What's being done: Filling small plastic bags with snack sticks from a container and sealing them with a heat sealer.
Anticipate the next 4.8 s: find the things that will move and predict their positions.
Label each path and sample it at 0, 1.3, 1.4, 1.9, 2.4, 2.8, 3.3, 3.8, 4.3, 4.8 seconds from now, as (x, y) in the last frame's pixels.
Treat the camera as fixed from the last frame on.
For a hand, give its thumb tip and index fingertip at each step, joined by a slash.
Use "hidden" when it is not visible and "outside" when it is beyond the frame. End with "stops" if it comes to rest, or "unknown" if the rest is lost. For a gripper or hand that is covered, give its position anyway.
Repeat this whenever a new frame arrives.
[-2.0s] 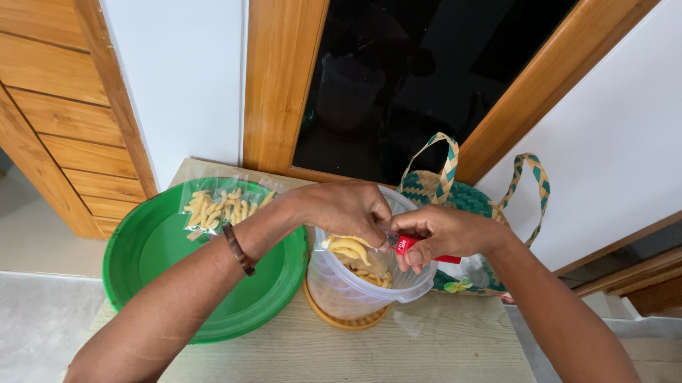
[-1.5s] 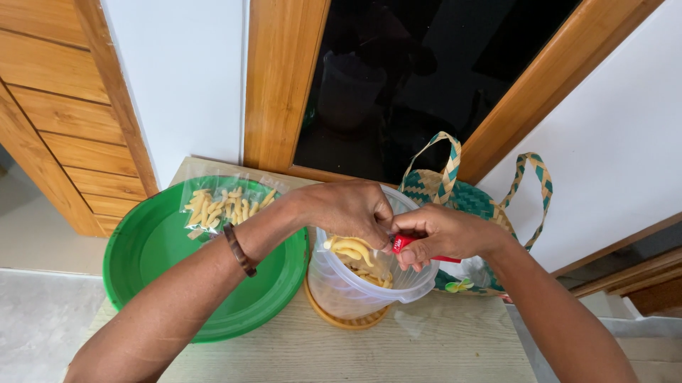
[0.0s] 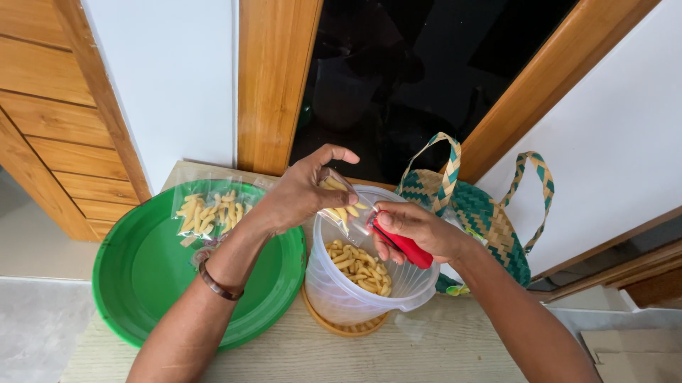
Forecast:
red stapler-style sealer: (404, 243) (400, 244) (401, 244) (405, 245) (396, 245) (414, 209) (415, 192) (395, 184) (467, 194) (463, 204)
small plastic bag of snack sticks: (343, 204) (340, 208) (340, 208) (344, 210) (337, 203) (346, 179) (350, 187) (333, 210) (303, 196) (225, 199)
left hand: (352, 201)/(354, 159) (351, 204)/(362, 163) (351, 205)/(363, 164) (353, 208)/(367, 168) (346, 197)/(356, 157) (351, 173)/(348, 138) (357, 179)/(354, 151) (353, 198)/(359, 190) (308, 169)/(315, 171) (218, 160)/(220, 169)
right hand: (382, 216)/(374, 231) (384, 224)/(371, 237) (383, 224)/(374, 237) (381, 231)/(378, 242) (387, 232)/(368, 228) (425, 172)/(389, 165) (390, 200)/(411, 134) (380, 205)/(382, 130) (438, 183)/(476, 126) (444, 191)/(478, 146)

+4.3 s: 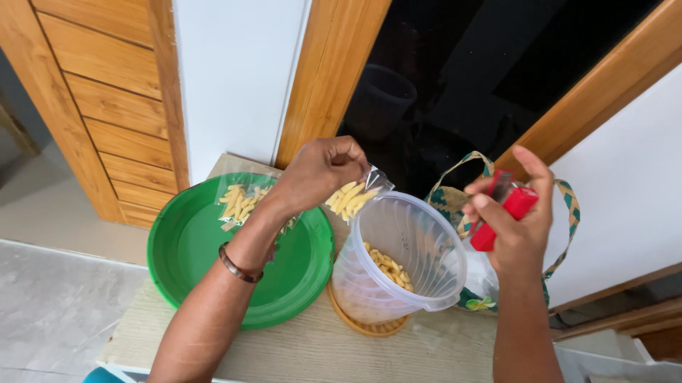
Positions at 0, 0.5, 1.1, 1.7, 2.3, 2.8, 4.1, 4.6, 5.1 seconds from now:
red stapler-style sealer: (503, 211) (496, 224) (494, 235) (513, 250) (494, 326) (441, 330) (430, 326) (435, 325) (461, 337)
small plastic bag of snack sticks: (355, 195) (275, 194) (269, 210) (291, 217) (303, 225) (299, 220) (293, 213) stops
left hand: (359, 172)/(364, 175) (275, 156)/(274, 165) (263, 187)/(264, 189) (289, 188)/(285, 192) (309, 237)/(317, 205) (303, 241)/(311, 211) (203, 148)/(186, 146) (152, 216)/(145, 203) (165, 266)/(151, 244)
right hand: (477, 198)/(516, 151) (480, 207)/(515, 169) (477, 215)/(510, 179) (489, 233)/(526, 197) (464, 335)/(476, 290) (419, 338)/(431, 304) (413, 328)/(428, 301) (420, 328)/(432, 299) (494, 357)/(502, 334)

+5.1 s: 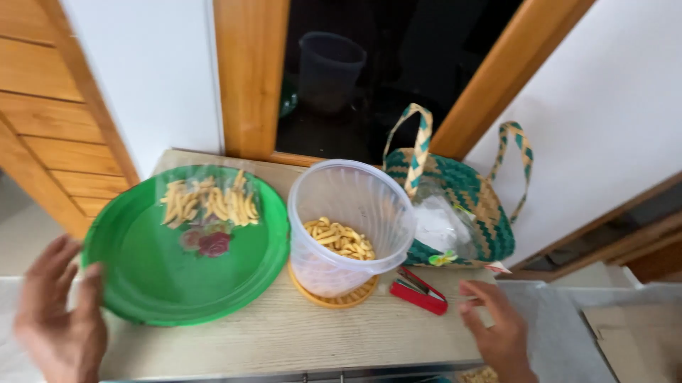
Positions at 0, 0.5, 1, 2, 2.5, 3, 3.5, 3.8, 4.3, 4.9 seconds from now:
empty clear plastic bag: hidden hidden hidden (455, 191) (472, 184) (454, 184) (429, 183) (401, 182) (394, 176) (378, 171)
left hand: (96, 272)/(78, 253) (106, 245)/(82, 220) (362, 192)/(361, 150) (375, 180)/(376, 151) (390, 179)/(395, 155) (435, 182)/(442, 176) (412, 175)/(420, 187) (387, 174)/(400, 176) (385, 199)/(406, 144) (368, 193)/(383, 145)
right hand: (460, 307)/(465, 284) (449, 204)/(442, 191) (434, 221)/(434, 215) (470, 196)/(468, 192) (492, 188)/(489, 181) (476, 191)/(475, 180) (454, 181)/(452, 173) (429, 178)/(425, 173) (412, 175)/(412, 183) (402, 166)/(400, 173)

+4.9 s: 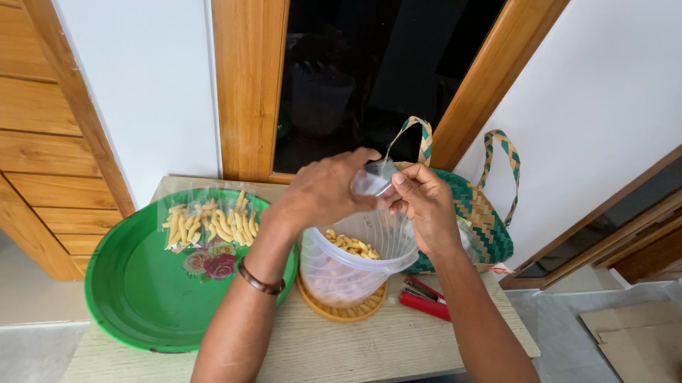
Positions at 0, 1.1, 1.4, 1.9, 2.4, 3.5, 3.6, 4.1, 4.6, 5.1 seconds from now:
empty clear plastic bag: (375, 181) (369, 190) (371, 191) (364, 193) (384, 196) (381, 201) stops
left hand: (368, 201)/(378, 156) (353, 187)/(374, 169) (353, 189)/(373, 171) (351, 188)/(373, 169) (376, 179)/(363, 181) (384, 182)/(378, 199) (384, 182)/(379, 198) (384, 190)/(374, 205) (378, 184)/(376, 201) (379, 185)/(377, 200)
right hand: (397, 175)/(395, 182) (399, 180)/(391, 183) (399, 180)/(390, 183) (396, 183)/(390, 187) (395, 187)/(390, 192) (396, 188)/(389, 187) (396, 189)/(389, 187) (391, 194)/(387, 194) stops

